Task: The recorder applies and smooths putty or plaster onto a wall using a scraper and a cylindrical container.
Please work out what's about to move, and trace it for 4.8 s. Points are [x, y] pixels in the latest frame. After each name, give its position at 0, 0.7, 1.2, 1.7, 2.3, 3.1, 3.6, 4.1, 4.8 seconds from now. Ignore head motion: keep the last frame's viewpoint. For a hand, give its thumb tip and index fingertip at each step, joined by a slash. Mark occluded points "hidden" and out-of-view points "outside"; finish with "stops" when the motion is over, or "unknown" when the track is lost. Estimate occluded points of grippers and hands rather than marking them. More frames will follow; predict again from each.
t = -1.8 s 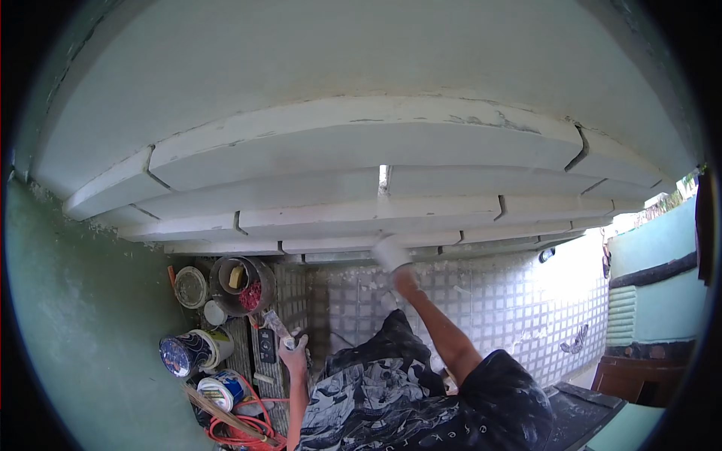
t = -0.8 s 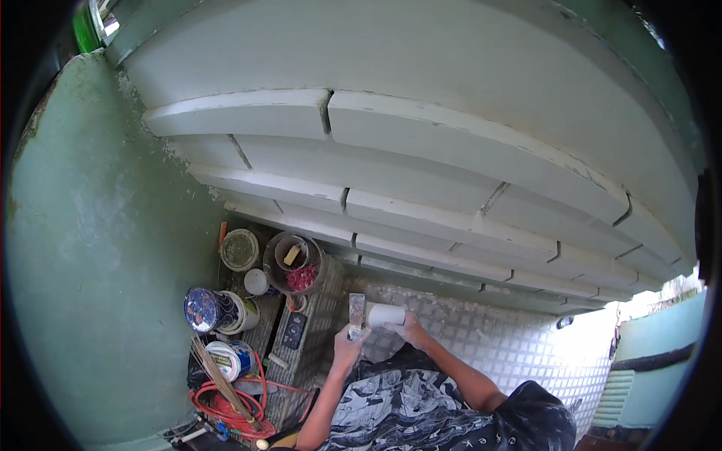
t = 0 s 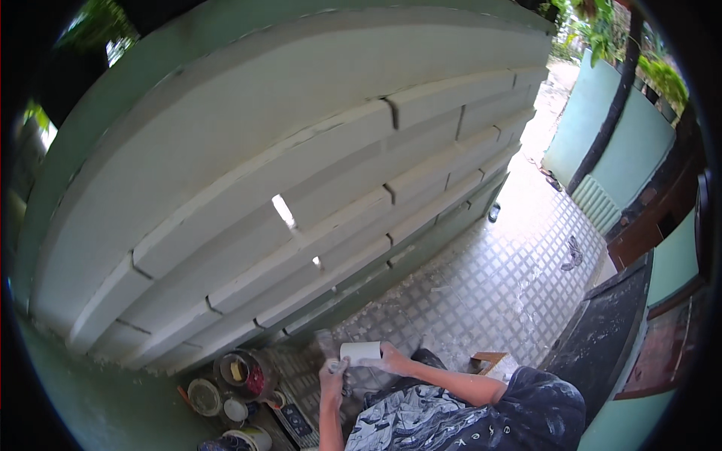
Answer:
white plastic pipe piece: [361, 353] [457, 283] [491, 243] [504, 198] [539, 135] [551, 80] [569, 83] [547, 79] [551, 76]
putty-covered metal scraper: [328, 350] [426, 264] [464, 226] [478, 190] [476, 174] [492, 167] [501, 150] stops
left hand: [341, 359]/[341, 363] [444, 277]/[440, 277] [476, 242]/[472, 240] [487, 200]/[486, 197] [482, 173]/[479, 171] [474, 156]/[480, 154] [497, 141]/[490, 148] stops
right hand: [362, 365]/[361, 357] [458, 289]/[451, 283] [487, 246]/[489, 245] [499, 205]/[498, 199] [535, 139]/[536, 137] [555, 83]/[556, 83] [565, 88]/[565, 88] [557, 84]/[556, 84] [557, 86]/[556, 85]

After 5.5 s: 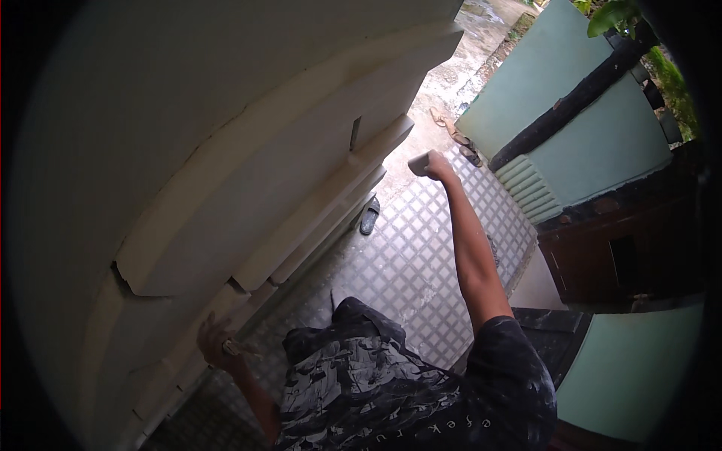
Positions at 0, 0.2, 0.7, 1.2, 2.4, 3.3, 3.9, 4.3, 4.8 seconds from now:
white plastic pipe piece: [420, 165] [439, 130] [447, 151] [425, 152] [407, 180] [374, 228] [321, 363] [332, 317] [356, 185]
putty-covered metal scraper: [240, 348] [237, 354] [238, 349] [244, 345] [238, 348] [272, 386] outside outside [242, 418]
left hand: [230, 337]/[231, 336] [228, 338]/[230, 339] [229, 339]/[230, 339] [237, 331]/[235, 337] [232, 343]/[232, 342] [274, 358]/[278, 363] [312, 445]/[309, 446] [299, 446]/[295, 447] [254, 395]/[251, 396]
right hand: [433, 153]/[433, 152] [425, 160]/[428, 155] [436, 162]/[434, 163] [418, 160]/[423, 161] [398, 197]/[398, 198] [364, 245]/[368, 247] [333, 368]/[330, 362] [337, 330]/[335, 321] [347, 215]/[347, 217]

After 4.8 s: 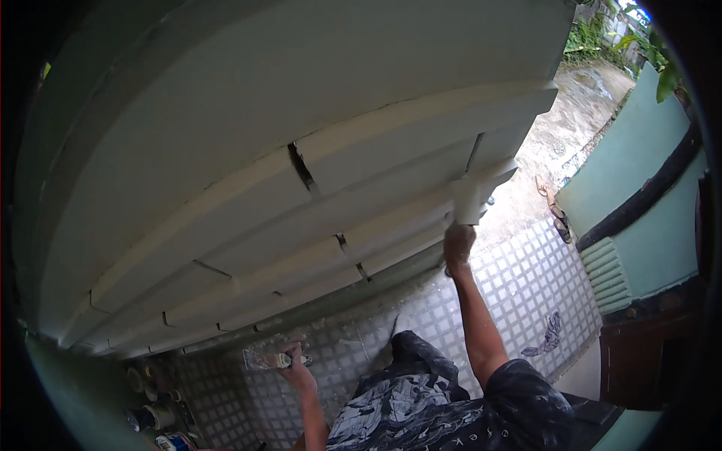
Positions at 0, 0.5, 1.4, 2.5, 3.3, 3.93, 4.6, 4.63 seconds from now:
white plastic pipe piece: [466, 203] [490, 208] [602, 21] [596, 62] [590, 50] [559, 112] [511, 125] [531, 117]
putty-covered metal scraper: [272, 361] [306, 315] [319, 300] [308, 302] [311, 307] [316, 306] [328, 303] [329, 304]
left hand: [297, 347]/[294, 346] [303, 292]/[307, 296] [309, 295]/[312, 292] [311, 285]/[307, 269] [317, 293]/[311, 296] [321, 294]/[310, 293] [323, 292]/[320, 291] [322, 293]/[320, 291]
right hand: [451, 226]/[450, 228] [479, 213]/[485, 211] [568, 21]/[573, 32] [574, 69]/[575, 74] [576, 66]/[576, 66] [562, 129]/[562, 127] [496, 175]/[497, 161] [513, 164]/[511, 155]

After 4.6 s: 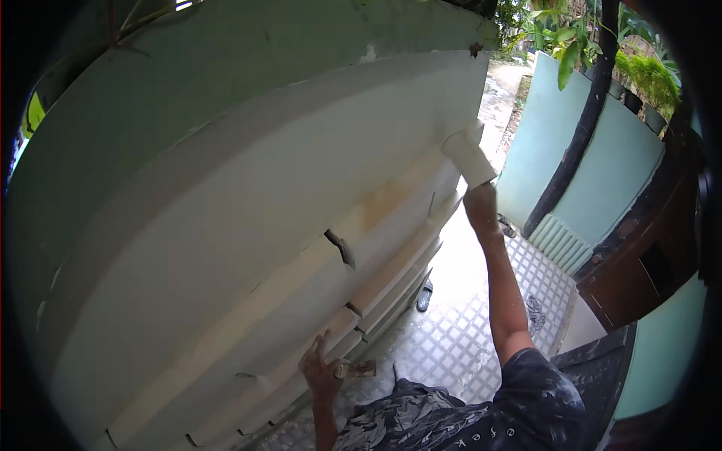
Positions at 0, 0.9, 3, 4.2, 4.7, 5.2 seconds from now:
white plastic pipe piece: [468, 159] [550, 165] [458, 222] [346, 400] [389, 298] [430, 239]
putty-covered metal scraper: [354, 370] [346, 376] [324, 410] outside outside [305, 412]
left hand: [344, 364]/[342, 363] [344, 365]/[336, 371] [336, 397]/[336, 398] outside [328, 448]/[318, 436] [318, 398]/[310, 393]
right hand: [465, 198]/[462, 192] [530, 169]/[531, 170] [453, 234]/[451, 233] [359, 411]/[352, 403] [400, 314]/[397, 310] [446, 243]/[443, 242]

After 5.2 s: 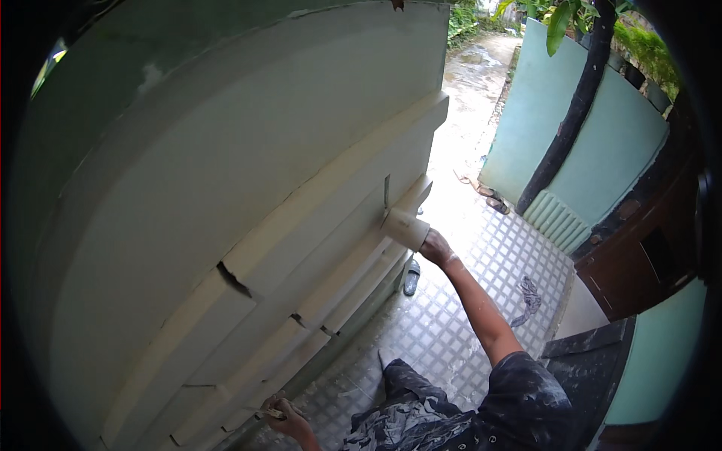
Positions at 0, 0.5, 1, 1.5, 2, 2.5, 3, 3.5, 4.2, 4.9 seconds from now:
white plastic pipe piece: [406, 229] [446, 179] [455, 203] [426, 238] [438, 236] [428, 243] [407, 333] [336, 329] [290, 415] [324, 354]
putty-covered metal scraper: [269, 413] [286, 371] [288, 365] [291, 367] [290, 371] [290, 369] [301, 374] [304, 450] outside outside
left hand: [282, 400]/[274, 394] [288, 363]/[288, 368] [294, 364]/[289, 364] [295, 362]/[289, 362] [294, 366]/[285, 367] [296, 364]/[287, 364] [298, 368]/[297, 367] outside outside outside
right hand: [424, 233]/[421, 232] [443, 193]/[444, 195] [444, 212]/[452, 216] [427, 252]/[430, 248] [432, 246]/[434, 247] [425, 258]/[424, 259] [409, 338]/[411, 333] [335, 361]/[331, 359] [308, 422]/[303, 419] [341, 364]/[338, 350]

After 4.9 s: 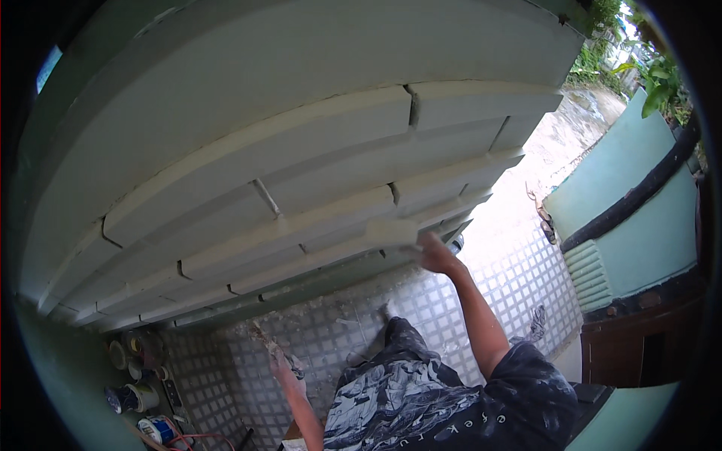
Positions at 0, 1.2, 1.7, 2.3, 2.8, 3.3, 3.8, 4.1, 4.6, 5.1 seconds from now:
white plastic pipe piece: [391, 233] [407, 125] [560, 94] [580, 107] [526, 164] [523, 178] [488, 176] [457, 192] [381, 231] [341, 258]
putty-covered metal scraper: [274, 348] [277, 316] [256, 304] [317, 250] [328, 248] [335, 260] [331, 254] [332, 273] [316, 305] [298, 284]
left hand: [280, 351]/[281, 344] [289, 315]/[293, 321] [284, 299]/[288, 299] [319, 242]/[312, 237] [331, 239]/[324, 234] [334, 247]/[322, 240] [332, 249]/[331, 239] [332, 259]/[335, 257] [328, 297]/[331, 297] [329, 281]/[332, 287]
right hand: [403, 247]/[403, 237] [448, 146]/[445, 146] [556, 112]/[554, 116] [572, 114]/[572, 123] [530, 168]/[536, 173] [518, 184]/[519, 191] [492, 190]/[493, 187] [467, 204]/[465, 202] [394, 250]/[392, 243] [356, 284]/[350, 250]

